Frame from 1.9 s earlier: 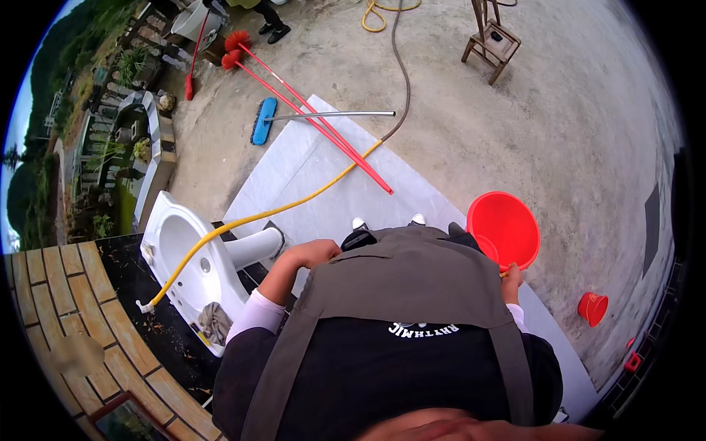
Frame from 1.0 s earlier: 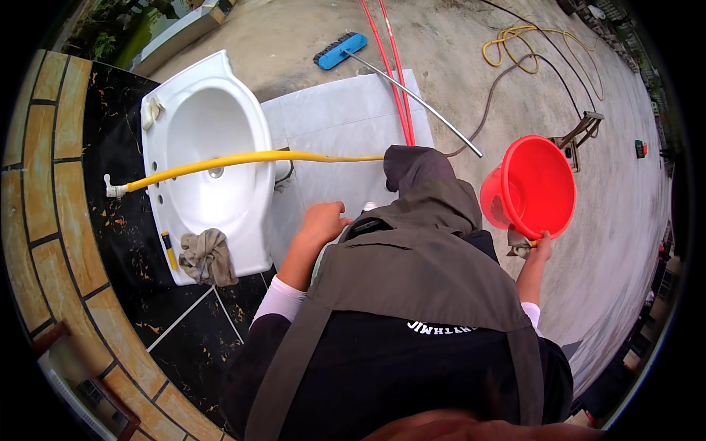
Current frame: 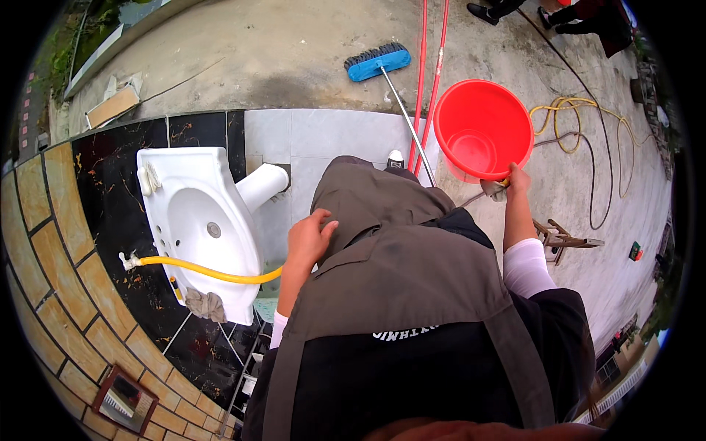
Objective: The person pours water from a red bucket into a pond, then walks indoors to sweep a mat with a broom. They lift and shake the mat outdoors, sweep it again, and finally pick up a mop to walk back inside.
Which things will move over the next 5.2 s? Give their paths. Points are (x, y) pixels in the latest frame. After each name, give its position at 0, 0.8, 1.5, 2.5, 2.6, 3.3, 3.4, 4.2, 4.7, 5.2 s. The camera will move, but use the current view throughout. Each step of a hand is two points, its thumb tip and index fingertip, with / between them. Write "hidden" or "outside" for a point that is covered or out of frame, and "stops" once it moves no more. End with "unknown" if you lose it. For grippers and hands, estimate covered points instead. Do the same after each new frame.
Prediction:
red plastic bucket: (482, 131) (461, 40) outside outside stops
crumpled off-white rag bundle: (493, 189) (438, 42) outside outside outside outside outside hidden hidden hidden
left hand: (334, 224)/(327, 216) (249, 99)/(242, 108) (248, 45)/(246, 52) outside outside outside outside outside outside outside
right hand: (510, 165)/(510, 169) (505, 70)/(504, 76) outside outside outside outside outside outside outside outside

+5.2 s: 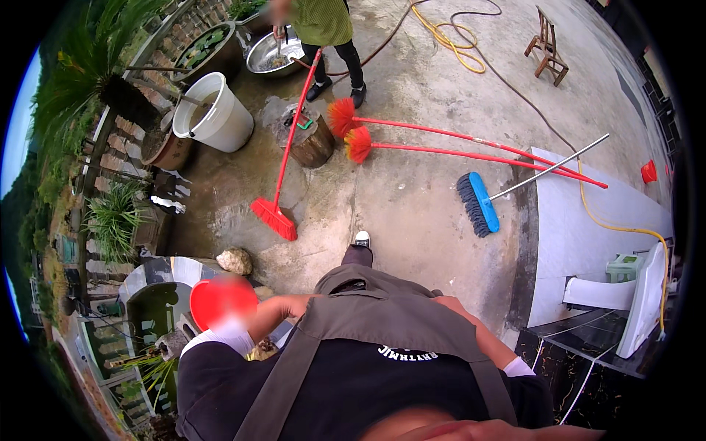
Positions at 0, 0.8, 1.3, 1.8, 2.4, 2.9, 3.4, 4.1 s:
left hand: (321, 325)/(335, 313) (334, 209)/(346, 211) (399, 185)/(404, 188) (434, 147)/(436, 151) (519, 63)/(515, 69) (507, 50)/(500, 56) (455, 47)/(453, 50) (547, 53)/(544, 53)
right hand: (428, 313)/(431, 310) (432, 230)/(437, 241) (472, 217)/(475, 231) (491, 150)/(496, 163) (496, 74)/(493, 74) (511, 46)/(505, 43) (534, 46)/(531, 49) (568, 54)/(566, 57)

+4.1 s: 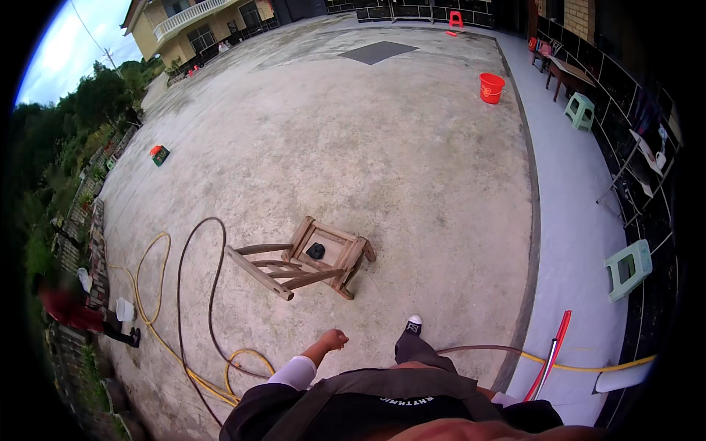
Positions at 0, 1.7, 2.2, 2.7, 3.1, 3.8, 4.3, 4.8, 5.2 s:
left hand: (351, 337)/(347, 342) (398, 157)/(398, 161) (415, 97)/(415, 99) (440, 70)/(438, 73) (442, 77)/(440, 78) (455, 50)/(454, 51) (452, 46)/(451, 47) (454, 35)/(454, 36) (468, 35)/(467, 36)

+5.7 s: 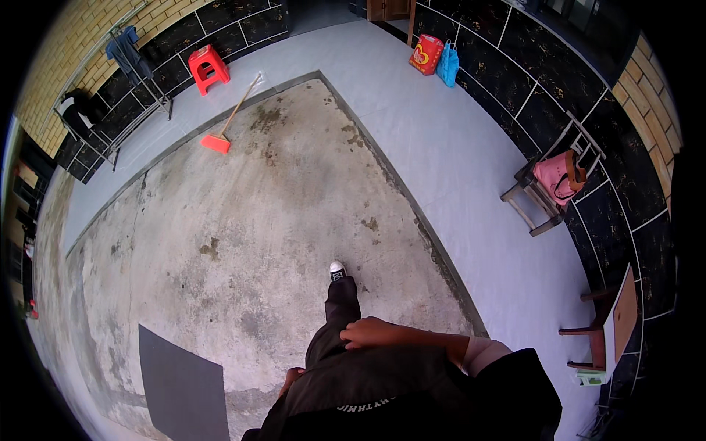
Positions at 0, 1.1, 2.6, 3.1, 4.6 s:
left hand: (304, 371)/(303, 372) (274, 164)/(272, 169) (253, 69)/(251, 73) (266, 35)/(266, 37) outside
right hand: (349, 348)/(350, 338) (288, 111)/(291, 112) (271, 24)/(273, 26) (273, 8)/(275, 11) outside

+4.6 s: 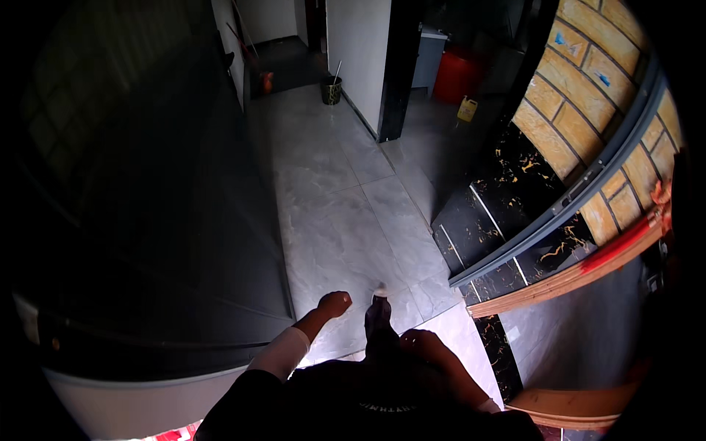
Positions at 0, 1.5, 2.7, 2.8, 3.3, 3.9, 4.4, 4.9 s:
spin mop with metal handle and round orange head: (249, 40) (249, 40) (249, 40) (249, 40) (249, 40) (249, 40) (243, 32) (255, 14)
left hand: (347, 303)/(344, 305) (290, 125)/(288, 127) (278, 95)/(279, 97) (281, 94)/(281, 96) (273, 72)/(274, 74) (250, 33)/(245, 34) (240, 21)/(239, 23) (249, 3)/(250, 5)
right hand: (402, 344)/(403, 340) (317, 84)/(317, 87) (306, 49)/(306, 52) (304, 48)/(305, 51) (297, 41)/(297, 43) (289, 36)/(290, 38) (285, 30)/(286, 31) (289, 26)/(290, 27)

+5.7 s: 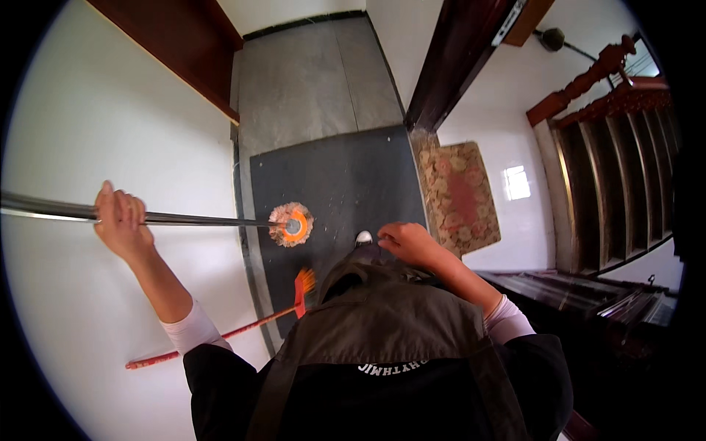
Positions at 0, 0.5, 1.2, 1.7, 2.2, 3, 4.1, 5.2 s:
spin mop with metal handle and round orange head: (176, 219) (278, 62) outside outside outside hidden hidden hidden
red broom with orange bristles: (243, 329) (243, 329) (243, 329) (243, 329) (243, 329) (243, 329) (226, 333) (274, 192)
left hand: (105, 184)/(114, 200) outside (306, 179)/(304, 188) (261, 105)/(262, 106) (276, 86)/(275, 89) (348, 107)/(352, 113) (360, 115)/(362, 112) (252, 155)/(262, 147)
right hand: (383, 241)/(385, 237) outside outside outside outside (311, 22)/(311, 24) (184, 350)/(183, 344) (269, 211)/(270, 209)

